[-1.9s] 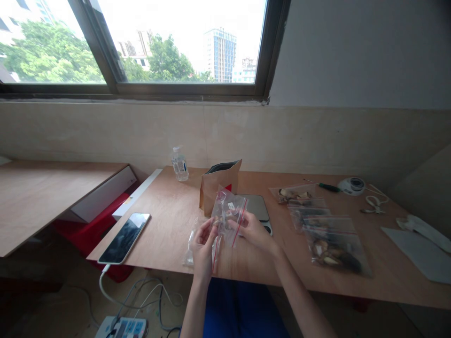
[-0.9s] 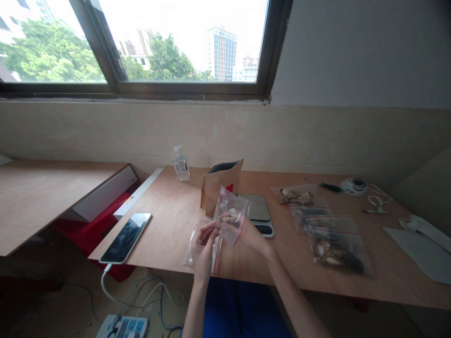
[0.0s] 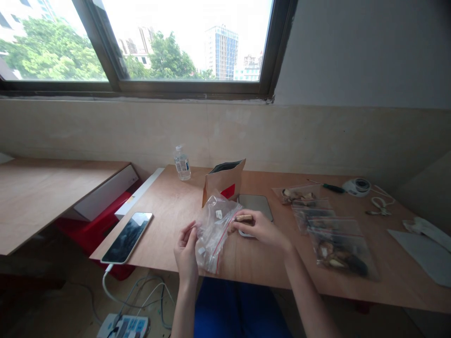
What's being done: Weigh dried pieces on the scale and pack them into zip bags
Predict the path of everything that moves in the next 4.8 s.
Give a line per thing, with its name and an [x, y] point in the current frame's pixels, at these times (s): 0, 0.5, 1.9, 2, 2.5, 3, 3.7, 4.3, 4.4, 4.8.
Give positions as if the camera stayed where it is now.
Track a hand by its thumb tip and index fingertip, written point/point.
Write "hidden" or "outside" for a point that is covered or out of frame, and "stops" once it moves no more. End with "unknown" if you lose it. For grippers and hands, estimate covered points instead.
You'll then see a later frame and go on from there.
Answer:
clear zip bag with red seal: [217, 223] [207, 225] [212, 225] [213, 223] [230, 223] [232, 238] [204, 239] stops
clear zip bag with red seal: [344, 255] [344, 255] [344, 255] [344, 255] [344, 255] [344, 255] [344, 255] [345, 270] [336, 257] [266, 239]
brown dried slices: [244, 219] [231, 164] [232, 160] hidden hidden hidden hidden hidden hidden hidden
left hand: [195, 228]/[193, 222] [185, 230]/[182, 225] [194, 231]/[192, 226] [196, 231]/[195, 227] [215, 234]/[214, 231] [223, 231]/[223, 228] [197, 226]/[195, 224] [214, 236]/[212, 225] [220, 234]/[221, 225] [280, 247]/[286, 256]
right hand: [235, 224]/[232, 227] [224, 165]/[224, 165] [226, 160]/[226, 159] [237, 163]/[233, 164] [241, 204]/[242, 213] [244, 212]/[241, 217] [299, 227]/[293, 225] [350, 245]/[348, 248] [348, 241]/[344, 244] [285, 239]/[280, 234]

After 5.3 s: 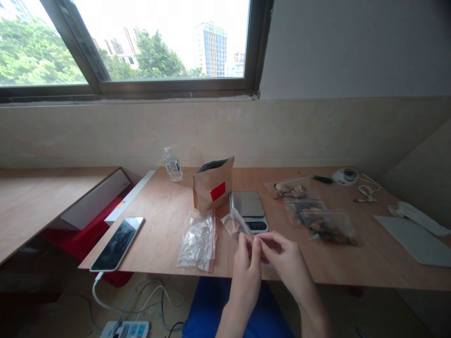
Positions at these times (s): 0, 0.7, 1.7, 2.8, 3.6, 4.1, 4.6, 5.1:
clear zip bag with red seal: [241, 230] [259, 234] [221, 215] [214, 217] stops
handful of tan dried slices: hidden hidden [218, 215] [222, 210] [214, 166] [215, 164] [216, 158] [215, 166]
left hand: [257, 240]/[259, 250] [241, 240]/[244, 257] [212, 220]/[211, 211] [206, 218]/[214, 212] stops
right hand: [256, 240]/[252, 240] [284, 220]/[286, 223] [230, 211]/[225, 205] [223, 207]/[221, 202] [213, 168]/[212, 163] [208, 166]/[207, 166] [210, 158]/[209, 157] [207, 165]/[205, 165]

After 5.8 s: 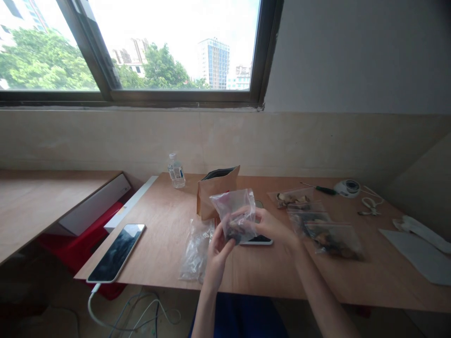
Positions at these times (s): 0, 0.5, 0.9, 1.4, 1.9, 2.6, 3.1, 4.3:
clear zip bag with red seal: [235, 216] [237, 222] [231, 224] [227, 227] [219, 229] [214, 227] [210, 229] [208, 231]
handful of dark and brown dried slices: [236, 230] [233, 226] [231, 226] [231, 225] [236, 221] [240, 205] [213, 171] hidden
left hand: [233, 239]/[229, 216] [229, 234]/[225, 231] [224, 234]/[221, 230] [217, 234]/[216, 228] [210, 234]/[208, 230] [202, 236]/[202, 239] [197, 236]/[199, 237] [199, 236]/[198, 241]
right hand: [241, 221]/[232, 215] [230, 235]/[224, 223] [224, 233]/[221, 222] [228, 223]/[225, 219] [230, 221]/[229, 217] [238, 206]/[228, 200] [214, 168]/[206, 161] [214, 231]/[213, 230]

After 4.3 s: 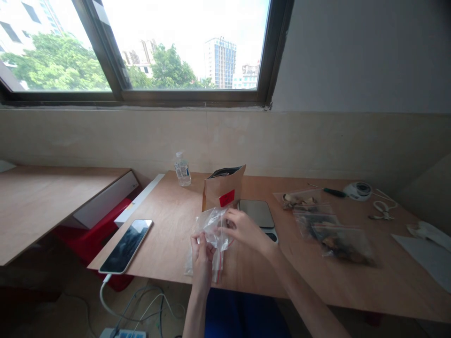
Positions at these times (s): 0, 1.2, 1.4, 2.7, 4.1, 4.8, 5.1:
clear zip bag with red seal: [214, 229] [220, 229] [220, 228] [231, 242] [204, 250] stops
clear zip bag of dark and tan pieces: [345, 244] [345, 244] [345, 244] [345, 244] [345, 252] [232, 236] [232, 239]
left hand: [205, 233]/[204, 238] [209, 234]/[208, 236] [207, 233]/[208, 234] [218, 237]/[218, 232] [217, 242]/[215, 229] [241, 242]/[244, 253] [239, 240]/[243, 251]
right hand: [219, 229]/[219, 228] [230, 185]/[225, 171] [210, 179]/[207, 173] [239, 214]/[233, 217] [353, 232]/[352, 238] [249, 245]/[243, 245] [248, 248]/[241, 250]

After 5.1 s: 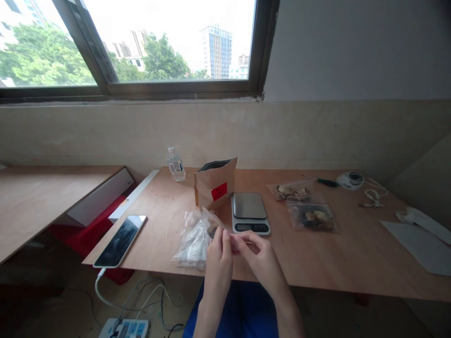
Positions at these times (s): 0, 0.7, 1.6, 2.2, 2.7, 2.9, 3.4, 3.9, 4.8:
clear zip bag of dark and tan pieces: [215, 229] [213, 229] [246, 215] [220, 215] [216, 217] [215, 216] [213, 218] [208, 221] [206, 217]
dark dried slice: hidden hidden hidden hidden hidden hidden [219, 214] [222, 211] [208, 169]
golden-brown dried slices: hidden hidden [248, 217] hidden hidden hidden hidden [218, 234] [208, 231]
left hand: [227, 231]/[232, 241] [231, 235]/[230, 251] [216, 233]/[230, 242] [210, 221]/[220, 215] [209, 224]/[217, 219] [208, 224]/[214, 217] [211, 224]/[214, 215] [207, 226]/[211, 219] [200, 223]/[207, 216]
right hand: [235, 238]/[228, 240] [235, 239]/[233, 243] [274, 204]/[273, 206] [229, 224]/[222, 213] [214, 224]/[214, 221] [211, 223]/[210, 211] [209, 222]/[209, 215] [216, 218]/[210, 209] [217, 168]/[203, 168]

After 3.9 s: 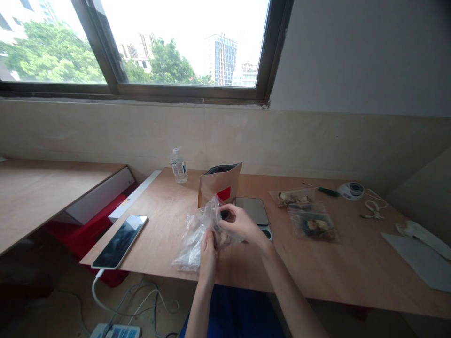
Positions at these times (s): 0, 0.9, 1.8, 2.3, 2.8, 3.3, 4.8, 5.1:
dark dried slice: [227, 216] [215, 172] hidden hidden hidden hidden hidden hidden
golden-brown dried slices: [221, 238] [211, 235] [223, 227] [225, 227] [234, 225] [237, 218] [215, 169] hidden
right hand: [220, 223]/[215, 213] [223, 173]/[210, 171] [224, 217]/[224, 223] [220, 237]/[217, 229] [226, 236]/[221, 230] [231, 228]/[227, 220] [222, 169]/[215, 168] [220, 168]/[219, 172]

